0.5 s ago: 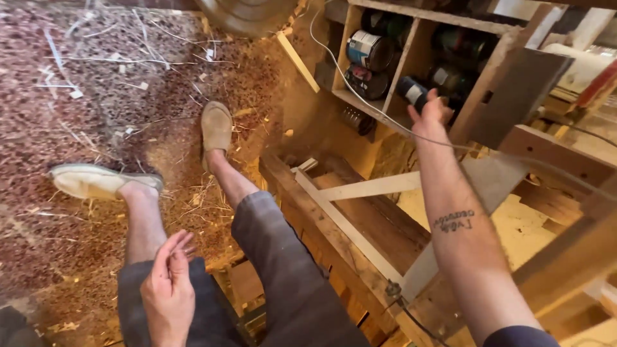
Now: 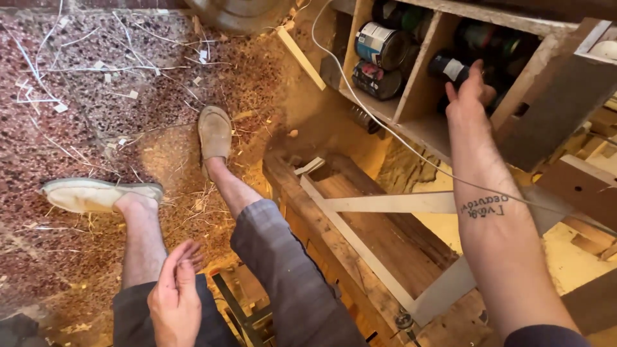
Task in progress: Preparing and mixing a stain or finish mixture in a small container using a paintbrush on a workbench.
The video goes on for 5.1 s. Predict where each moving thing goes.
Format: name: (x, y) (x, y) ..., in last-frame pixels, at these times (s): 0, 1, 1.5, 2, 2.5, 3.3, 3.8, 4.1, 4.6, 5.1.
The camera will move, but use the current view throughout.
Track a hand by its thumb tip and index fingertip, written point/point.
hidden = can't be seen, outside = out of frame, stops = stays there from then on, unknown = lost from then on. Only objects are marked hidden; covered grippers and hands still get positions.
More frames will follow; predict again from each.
left hand: (183, 259)/(188, 241) (207, 159)/(207, 149) (238, 101)/(236, 70) (210, 116)/(208, 75) (204, 130)/(197, 92) unknown
right hand: (484, 60)/(477, 76) (384, 38)/(407, 31) (455, 116)/(465, 112) (472, 103)/(486, 105) (454, 98)/(479, 131) unknown

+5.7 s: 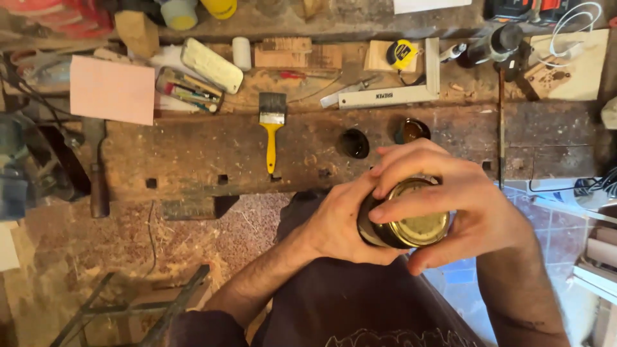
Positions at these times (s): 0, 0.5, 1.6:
glass jar of dark stain with tape label: (390, 218) (402, 210) (346, 161)
gold metal jar lid: (419, 213) (491, 161) (477, 150)
left hand: (398, 247)/(396, 181) (430, 226)/(421, 170) (372, 170)/(358, 135)
right hand: (412, 273)/(377, 221) (531, 149)/(476, 137) (409, 168)/(425, 148)

